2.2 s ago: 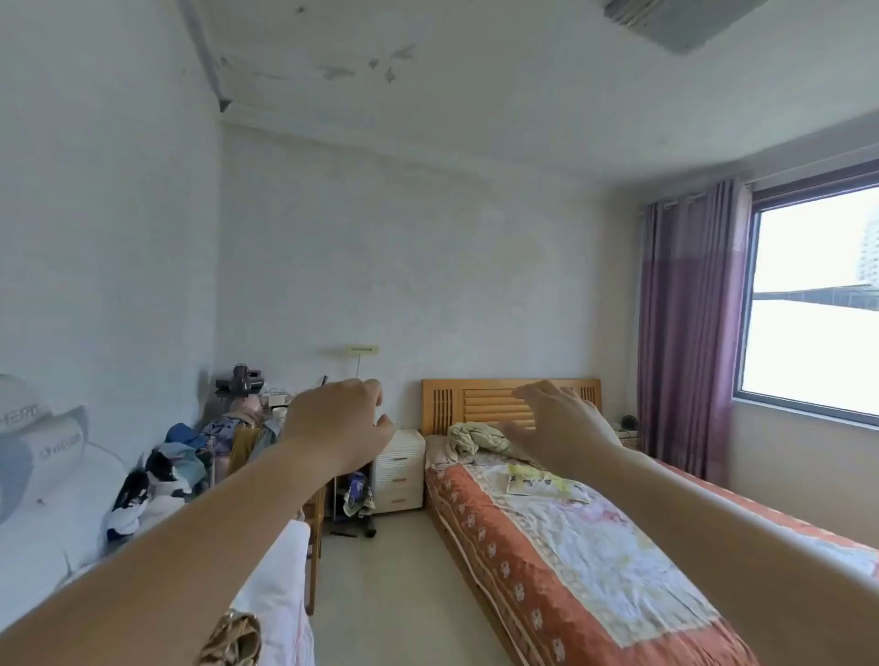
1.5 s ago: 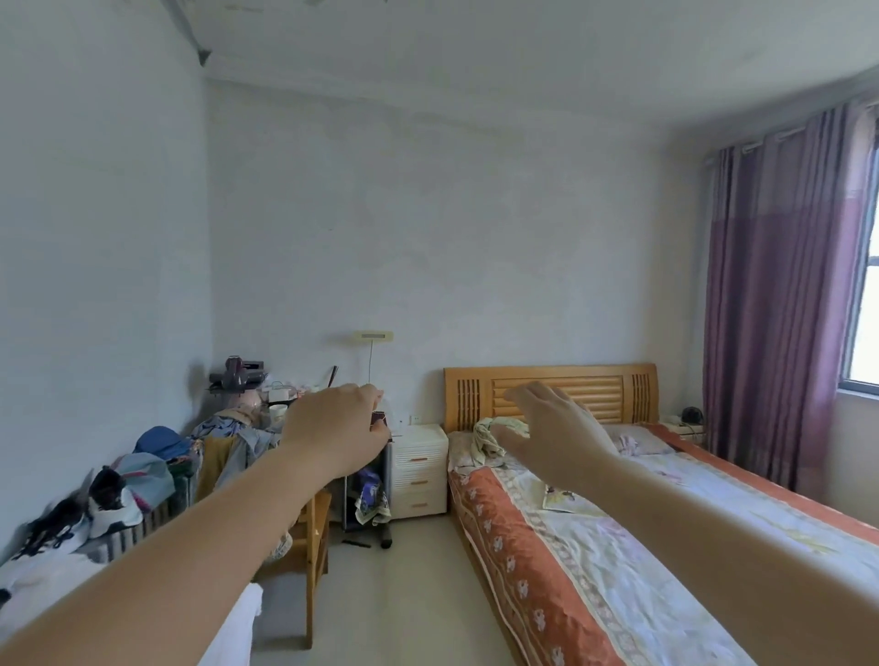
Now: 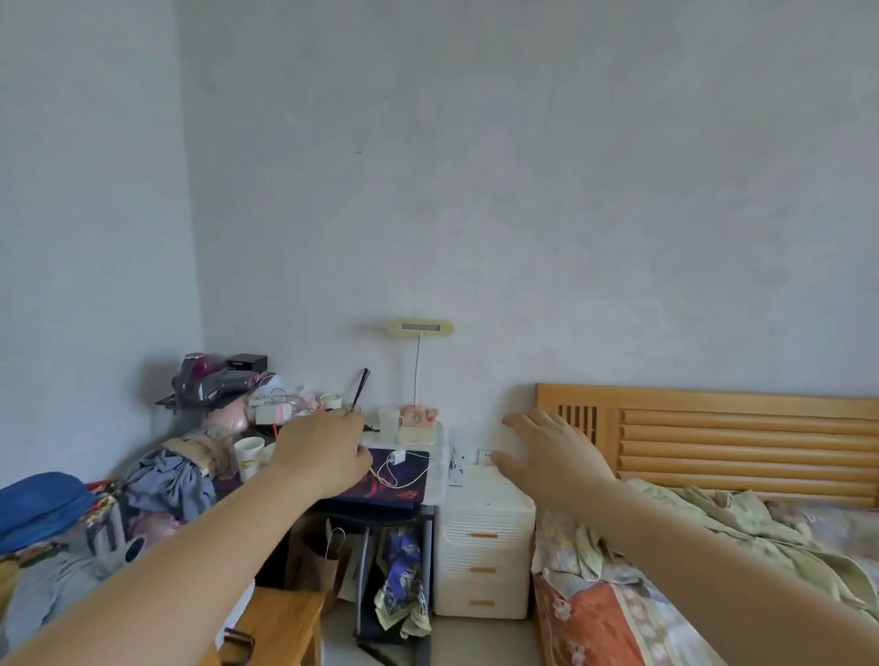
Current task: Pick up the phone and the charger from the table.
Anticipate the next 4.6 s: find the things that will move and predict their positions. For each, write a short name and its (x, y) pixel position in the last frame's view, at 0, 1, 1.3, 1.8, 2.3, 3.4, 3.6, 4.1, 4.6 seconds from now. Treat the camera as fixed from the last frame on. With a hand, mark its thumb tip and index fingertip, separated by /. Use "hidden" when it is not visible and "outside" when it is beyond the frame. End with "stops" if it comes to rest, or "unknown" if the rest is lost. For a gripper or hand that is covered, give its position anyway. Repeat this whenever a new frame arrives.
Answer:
white smartphone: hidden (351, 470) (351, 470) (351, 470) (351, 470) (352, 468) (351, 463) (339, 459) (359, 453)
left hand: (365, 439)/(355, 429) (379, 380)/(375, 380) (365, 394)/(358, 395) (354, 425)/(347, 429) (355, 455)/(343, 458) (366, 459)/(341, 459) (362, 454)/(345, 455) (344, 451)/(338, 452) (357, 442)/(359, 439)
right hand: (493, 445)/(500, 411) (432, 385)/(437, 379) (409, 400)/(412, 397) (394, 431)/(397, 432) (386, 449)/(402, 440) (383, 454)/(399, 444) (385, 454)/(400, 444) (388, 455)/(398, 443) (393, 444)/(396, 435)

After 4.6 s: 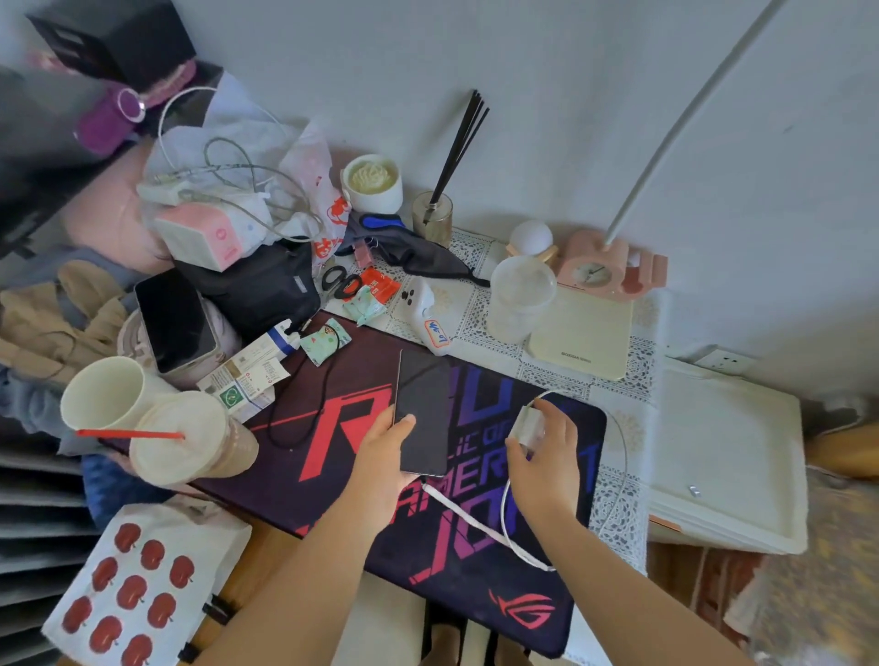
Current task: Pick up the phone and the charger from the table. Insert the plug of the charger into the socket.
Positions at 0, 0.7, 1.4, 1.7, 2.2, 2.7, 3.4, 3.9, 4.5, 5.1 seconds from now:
white smartphone: (423, 412) (642, 380) (759, 374) (720, 385) (689, 393) (681, 396) (672, 395) (674, 394) (672, 401) (670, 408)
white charger with cable: (527, 428) (804, 408) outside (833, 396) (778, 412) (756, 389) (732, 375) (732, 373) (734, 369) (732, 365)
left hand: (412, 420)/(420, 401) (645, 383)/(662, 368) (787, 371)/(792, 354) (746, 381)/(746, 370) (710, 390)/(710, 377) (700, 391)/(690, 378) (689, 391)/(681, 377) (688, 390)/(684, 377) (685, 396)/(682, 384) (684, 403)/(680, 392)
right hand: (517, 441)/(533, 402) (785, 414)/(831, 380) outside (820, 407)/(841, 372) (780, 412)/(801, 385) (763, 388)/(775, 373) (723, 370)/(736, 376) (728, 366)/(734, 371) (734, 365)/(736, 369) (734, 357)/(741, 362)

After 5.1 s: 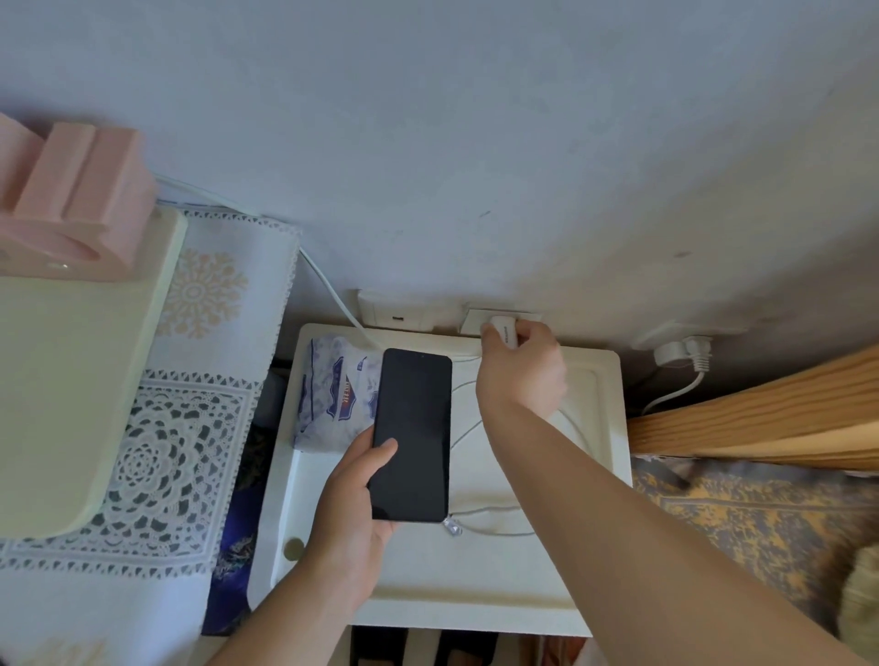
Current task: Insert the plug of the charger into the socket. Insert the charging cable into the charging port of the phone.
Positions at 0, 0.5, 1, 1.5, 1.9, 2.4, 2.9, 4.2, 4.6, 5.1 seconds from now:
white smartphone: (411, 435) (393, 416) (391, 416) (395, 419) (376, 450) (363, 487) (355, 507) (390, 563) (480, 658) hidden
white charger with cable: (503, 331) (500, 340) (499, 338) (501, 344) (501, 344) (501, 349) (509, 370) outside hidden hidden
left hand: (398, 445)/(404, 415) (380, 428)/(382, 396) (377, 426)/(379, 394) (383, 431)/(384, 396) (364, 465)/(366, 426) (345, 507)/(350, 460) (330, 531)/(340, 475) (351, 611)/(381, 519) unknown
right hand: (497, 320)/(517, 322) (488, 348)/(506, 336) (500, 359)/(492, 349) (523, 436)/(526, 400) (497, 556)/(486, 516) (514, 517)/(501, 500) (567, 549)/(549, 526) unknown

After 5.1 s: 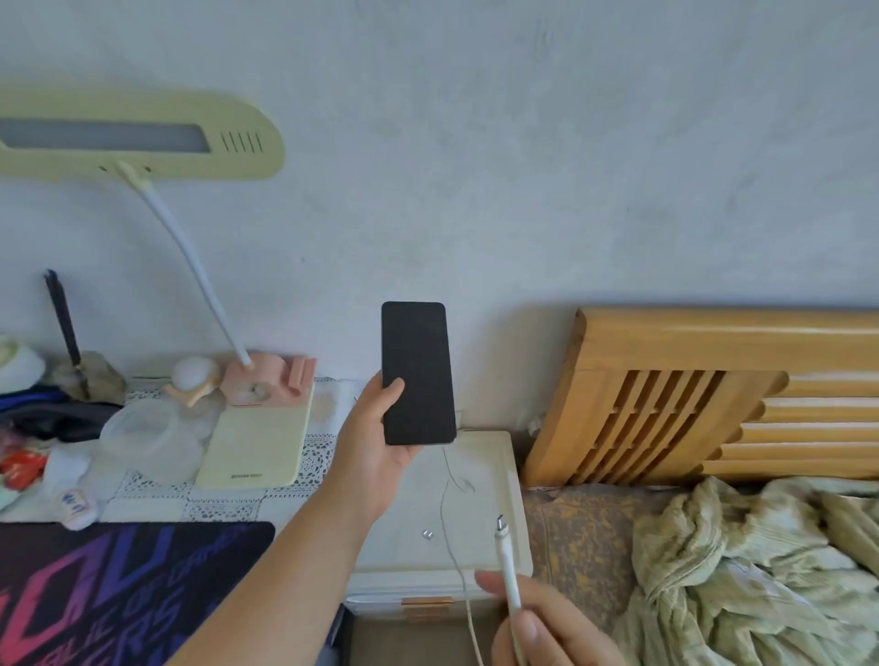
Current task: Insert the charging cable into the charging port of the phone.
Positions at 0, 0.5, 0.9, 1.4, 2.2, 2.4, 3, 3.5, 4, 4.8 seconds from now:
white smartphone: (418, 373) (475, 292) (457, 271) (459, 251) (451, 291) (451, 326) (484, 531) outside outside (423, 478)
white charger with cable: (505, 556) (488, 414) (446, 446) (438, 441) (457, 417) (458, 448) (483, 620) outside outside (427, 568)
left hand: (405, 383)/(414, 359) (456, 301)/(477, 278) (442, 281)/(459, 255) (444, 265)/(459, 231) (441, 313)/(452, 281) (439, 348)/(454, 318) (473, 572)/(489, 516) outside outside (397, 482)/(418, 478)
right hand: (472, 633)/(432, 589) (502, 452)/(490, 435) (486, 433)/(474, 422) (468, 407)/(449, 411) (449, 436)/(442, 430) (444, 476)/(440, 468) outside outside outside (414, 584)/(407, 592)

